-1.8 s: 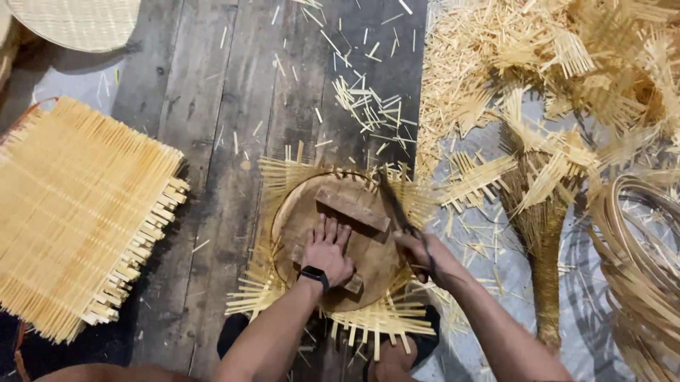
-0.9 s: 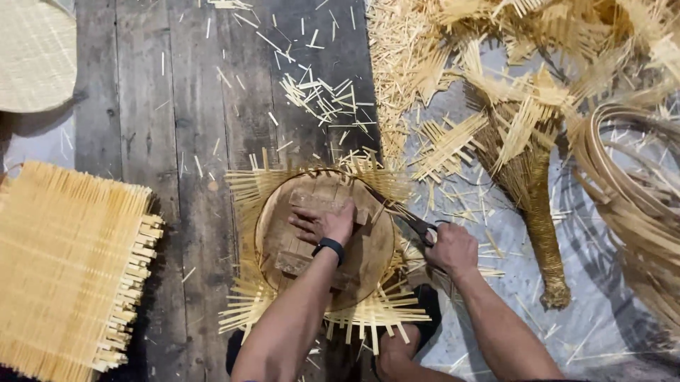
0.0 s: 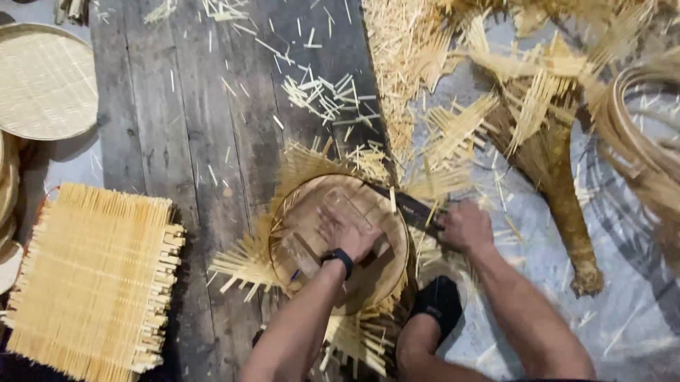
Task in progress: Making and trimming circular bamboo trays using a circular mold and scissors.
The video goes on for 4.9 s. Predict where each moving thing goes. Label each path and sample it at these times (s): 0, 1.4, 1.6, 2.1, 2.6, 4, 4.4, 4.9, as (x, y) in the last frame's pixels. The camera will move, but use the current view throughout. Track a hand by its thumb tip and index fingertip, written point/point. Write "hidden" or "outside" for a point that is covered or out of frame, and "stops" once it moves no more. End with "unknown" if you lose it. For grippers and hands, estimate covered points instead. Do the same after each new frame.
black scissors: (419, 213) (428, 202) (403, 200) (407, 197) (411, 200) (435, 203) (395, 194) (395, 193)
left hand: (384, 231)/(325, 205) (367, 277)/(361, 217) (368, 278)/(364, 220) (360, 279)/(374, 232) (347, 285)/(372, 250) (381, 227)/(321, 204) (384, 240)/(328, 203) (378, 262)/(340, 208)
right hand: (440, 227)/(451, 223) (446, 228)/(448, 218) (418, 220)/(435, 198) (417, 216)/(436, 206) (429, 221)/(440, 198) (429, 210)/(432, 201) (424, 212)/(407, 199) (444, 217)/(449, 208)

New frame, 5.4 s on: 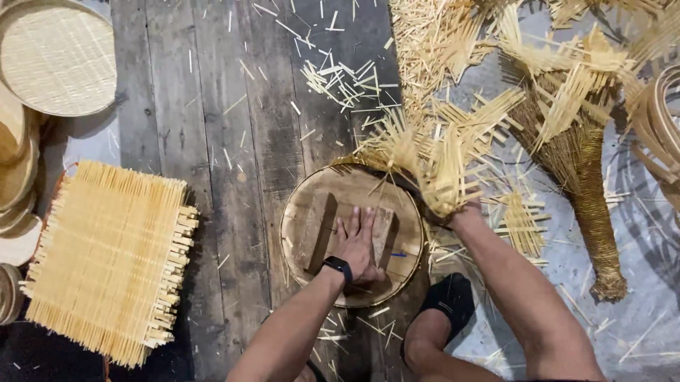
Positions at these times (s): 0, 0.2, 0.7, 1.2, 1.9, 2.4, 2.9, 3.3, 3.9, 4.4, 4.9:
black scissors: (423, 202) (445, 208) (436, 199) (417, 192) (450, 194) (520, 141) (457, 204) (485, 189) (479, 217) stops
long woven bamboo offcut: (427, 164) (430, 163) (422, 148) (404, 129) (404, 129) (454, 84) (482, 78) hidden hidden hidden hidden
left hand: (383, 278)/(371, 210) (365, 276)/(378, 219) (351, 258)/(379, 233) (348, 267)/(381, 245) (337, 283)/(376, 265) (342, 283)/(376, 268) (341, 281)/(376, 266) (366, 240)/(365, 226) (392, 186)/(383, 180) (378, 172)/(371, 167) (299, 194)/(296, 192)
right hand: (439, 193)/(447, 180) (453, 215)/(475, 219) (458, 213)/(470, 215) (446, 206)/(456, 207) (465, 216)/(483, 211) (528, 143)/(544, 150) (454, 218)/(479, 222) (473, 207)/(499, 219) (414, 249)/(418, 253) (415, 255)/(422, 261) (408, 265)/(418, 273)

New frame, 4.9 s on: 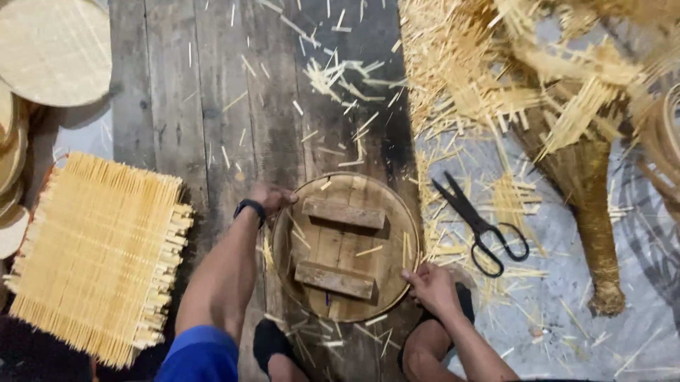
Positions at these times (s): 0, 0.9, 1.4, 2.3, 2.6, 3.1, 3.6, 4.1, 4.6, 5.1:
round wooden mold: (346, 247) (349, 232) (349, 222) (379, 231) (399, 248) (429, 303) (399, 256) (378, 222) (363, 213) (355, 211)
round woven bamboo tray: (346, 247) (351, 230) (349, 222) (385, 178) (370, 183) (298, 201) (231, 30) outside stops
square woven bamboo mat: (98, 255) (98, 255) (98, 255) (98, 255) (98, 255) (98, 255) (98, 255) (94, 275) (84, 274) (80, 207)
left hand: (294, 200)/(290, 197) (285, 254)/(291, 255) (340, 286)/(342, 287) (325, 218)/(325, 199) (304, 205)/(317, 188) (249, 256)/(264, 241) (290, 155)/(291, 150) (189, 265)/(173, 249) (168, 267)/(173, 265) (182, 245)/(186, 234)
right hand: (404, 274)/(414, 283) (415, 262)/(407, 264) (401, 267)/(400, 269) (367, 230)/(370, 216) (424, 259)/(424, 232) (473, 334)/(467, 282) unknown

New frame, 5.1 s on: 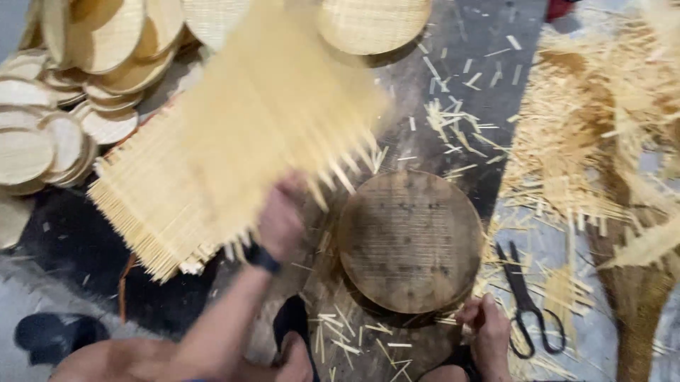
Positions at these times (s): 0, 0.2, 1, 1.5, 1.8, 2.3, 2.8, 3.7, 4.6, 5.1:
square woven bamboo mat: (278, 122) (425, 244) (422, 239) (431, 240) (429, 239) stops
thin bamboo hoop: hidden hidden hidden hidden hidden outside outside (452, 280) outside outside
left hand: (291, 192)/(295, 186) (383, 312)/(402, 298) (369, 238)/(355, 210) (384, 287)/(424, 270) (377, 305)/(423, 266) (378, 307)/(420, 262) (408, 285)/(421, 239) (337, 212)/(344, 235) (378, 272)/(367, 300) (382, 289)/(385, 318)
right hand: (487, 302)/(474, 317) (545, 294)/(510, 282) (483, 282)/(482, 276) (501, 285)/(505, 279) outside outside outside outside/(611, 278) (420, 281)/(458, 302) (412, 308)/(461, 306)

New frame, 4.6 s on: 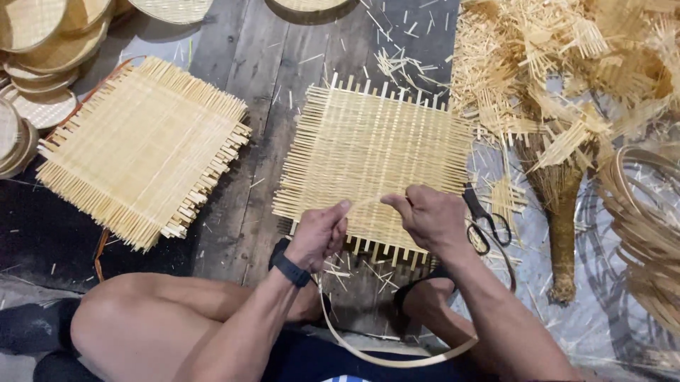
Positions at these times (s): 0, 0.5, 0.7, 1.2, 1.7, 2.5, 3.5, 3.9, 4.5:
thin bamboo hoop: (414, 280) (427, 292) (427, 301) (409, 307) (402, 298) (380, 275) (426, 296) (423, 269) (404, 199)
left hand: (346, 203)/(340, 229) (352, 216)/(359, 239) (342, 208)/(337, 236) (337, 217)/(338, 244) (323, 218)/(329, 241) (306, 193)/(304, 220) (360, 194)/(356, 223) (347, 197)/(348, 226) (295, 169)/(305, 185)
right hand: (383, 202)/(415, 214) (383, 217)/(420, 207) (368, 214)/(410, 224) (357, 226)/(390, 221) (363, 212)/(395, 205) (409, 187)/(426, 186) (409, 184)/(442, 211) (444, 173)/(464, 201) (528, 216)/(494, 214)

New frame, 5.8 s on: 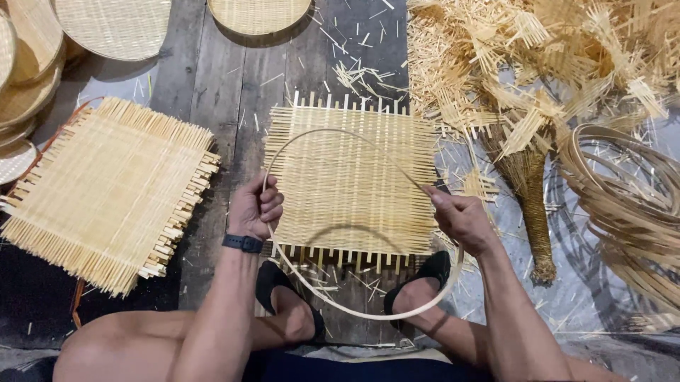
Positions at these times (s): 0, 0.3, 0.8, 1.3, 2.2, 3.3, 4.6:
thin bamboo hoop: (363, 223) (358, 204) (360, 184) (361, 239) (349, 177) (346, 192) (347, 191)
left hand: (263, 171)/(272, 183) (262, 171)/(271, 182) (260, 171)/(267, 187) (288, 167)/(287, 184) (257, 174)/(264, 185) (282, 193)/(277, 186) (282, 191)/(280, 185)
right hand: (439, 195)/(426, 190) (448, 189)/(440, 172) (462, 186)/(449, 175) (445, 184)/(451, 206) (445, 188)/(440, 175) (408, 196)/(413, 191) (413, 196)/(418, 197)

